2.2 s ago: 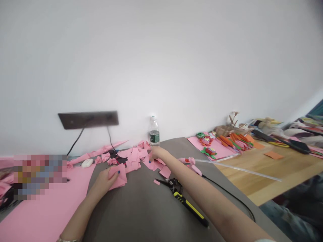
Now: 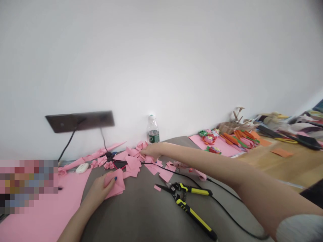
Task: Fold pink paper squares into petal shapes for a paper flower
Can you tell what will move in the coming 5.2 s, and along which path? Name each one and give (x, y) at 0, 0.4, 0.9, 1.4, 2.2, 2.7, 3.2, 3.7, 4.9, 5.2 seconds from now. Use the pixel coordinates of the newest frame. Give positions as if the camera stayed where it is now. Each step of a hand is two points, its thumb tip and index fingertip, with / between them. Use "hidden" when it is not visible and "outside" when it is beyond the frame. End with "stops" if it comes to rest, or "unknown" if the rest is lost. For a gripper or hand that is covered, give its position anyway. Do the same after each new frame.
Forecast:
bunch of pink paper scraps: (150, 159) (154, 156) (171, 147) (169, 150) stops
small pink paper scrap: hidden hidden (154, 164) (154, 164) (154, 162) (158, 154) (166, 138) hidden hidden hidden
pink paper strip: hidden hidden hidden hidden (151, 168) (151, 168) (151, 168) (152, 169) (144, 147) hidden
right hand: (156, 162)/(145, 158) (156, 157)/(154, 159) (173, 145)/(166, 140) (161, 140)/(161, 136) (156, 162)/(150, 158) (159, 152)/(160, 150) (171, 140)/(166, 137) (151, 168)/(147, 164) (148, 156)/(146, 156) (139, 160)/(131, 153)

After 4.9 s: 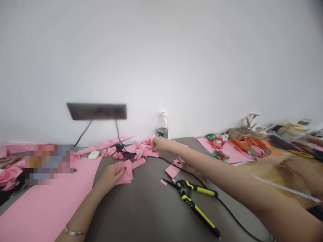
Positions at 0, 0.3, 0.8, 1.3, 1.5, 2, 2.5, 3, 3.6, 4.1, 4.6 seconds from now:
stack of small pink paper squares: (124, 172) (124, 172) (124, 173) (124, 172) (124, 172) (124, 173) (124, 173) (122, 163) (112, 163) (110, 168) (110, 168)
large pink paper sheet: (57, 198) (57, 198) (57, 198) (57, 198) (57, 198) (57, 198) (57, 198) (57, 198) (57, 198) (57, 198) (34, 228)
pink paper offcut: (139, 153) (139, 153) (137, 158) (135, 146) (140, 131) hidden hidden hidden hidden hidden hidden
small pink paper rectangle: hidden hidden hidden (142, 154) (142, 154) (141, 153) (146, 132) hidden hidden hidden hidden
left hand: (124, 168)/(127, 164) (124, 168)/(128, 165) (124, 168)/(127, 168) (124, 167)/(127, 169) (124, 168)/(126, 169) (125, 168)/(127, 169) (125, 168)/(127, 169) (123, 162)/(122, 163) (112, 163)/(111, 154) (96, 174)/(92, 166) (76, 232)/(68, 213)
right hand: (156, 151)/(154, 151) (147, 154)/(140, 146) (142, 162)/(136, 159) (142, 146)/(140, 147) (145, 136)/(142, 134) (144, 157)/(142, 152) (150, 134)/(147, 134) (129, 164)/(128, 163) (127, 168)/(125, 164) (128, 167)/(127, 165) (119, 179)/(114, 182)

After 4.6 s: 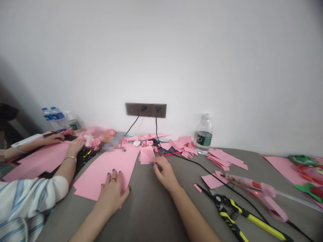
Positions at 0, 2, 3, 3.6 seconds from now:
large pink paper sheet: (107, 172) (172, 201) (176, 200) (169, 200)
left hand: (125, 187)/(121, 173) (133, 187)/(134, 180) (155, 173)/(152, 165) (153, 175)/(154, 168)
right hand: (155, 164)/(150, 164) (220, 168)/(190, 166) unknown

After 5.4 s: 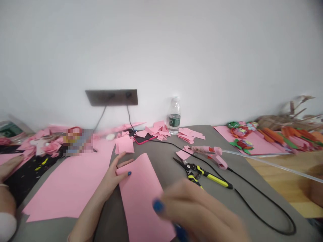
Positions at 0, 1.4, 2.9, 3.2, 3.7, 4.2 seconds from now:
large pink paper sheet: (144, 195) (164, 204) (164, 185) (163, 184) (170, 189) (172, 192)
left hand: (132, 170)/(126, 152) (163, 182)/(171, 173) (133, 169)/(136, 168) (133, 169)/(136, 166) (132, 175)/(137, 169) (132, 178)/(137, 172)
right hand: (160, 216)/(148, 202) (165, 163)/(166, 172) (184, 163)/(185, 169) (184, 164)/(183, 167) (196, 163)/(195, 165) (199, 164)/(202, 166)

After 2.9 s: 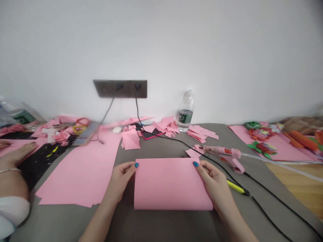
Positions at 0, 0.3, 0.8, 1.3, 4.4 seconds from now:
large pink paper sheet: (172, 184) (171, 183) (180, 189) (183, 194) (163, 198)
left hand: (140, 164)/(143, 163) (139, 164)/(142, 161) (140, 171)/(144, 165) (140, 175)/(145, 169) unknown
right hand: (195, 163)/(194, 169) (196, 164)/(193, 166) (210, 164)/(207, 166) (216, 167)/(217, 168) (195, 170)/(198, 177)

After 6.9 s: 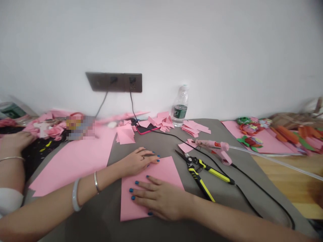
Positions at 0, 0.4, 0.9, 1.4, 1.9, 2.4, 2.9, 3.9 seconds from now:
right hand: (148, 215)/(132, 201) (151, 240)/(134, 231) (155, 212)/outside (140, 220)/(156, 237) (184, 196)/(200, 229) (140, 231)/outside outside (211, 202)/(195, 224)

